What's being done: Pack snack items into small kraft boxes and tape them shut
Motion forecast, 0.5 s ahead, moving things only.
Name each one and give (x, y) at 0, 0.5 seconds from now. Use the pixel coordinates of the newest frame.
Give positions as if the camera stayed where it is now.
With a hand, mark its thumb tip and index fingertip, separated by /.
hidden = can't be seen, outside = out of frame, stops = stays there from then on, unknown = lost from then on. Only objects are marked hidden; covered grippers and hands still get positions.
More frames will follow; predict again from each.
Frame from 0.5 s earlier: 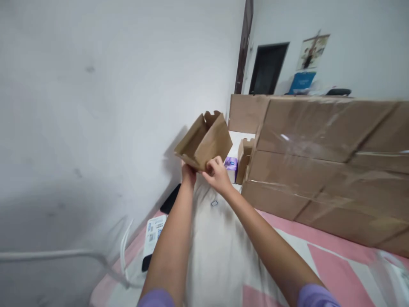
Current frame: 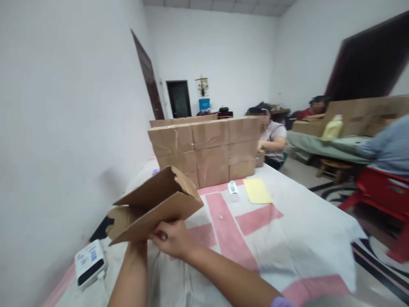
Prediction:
open kraft box with notched flaps: (157, 207) (208, 220)
right hand: (150, 239)/(156, 239) (206, 262)/(208, 267)

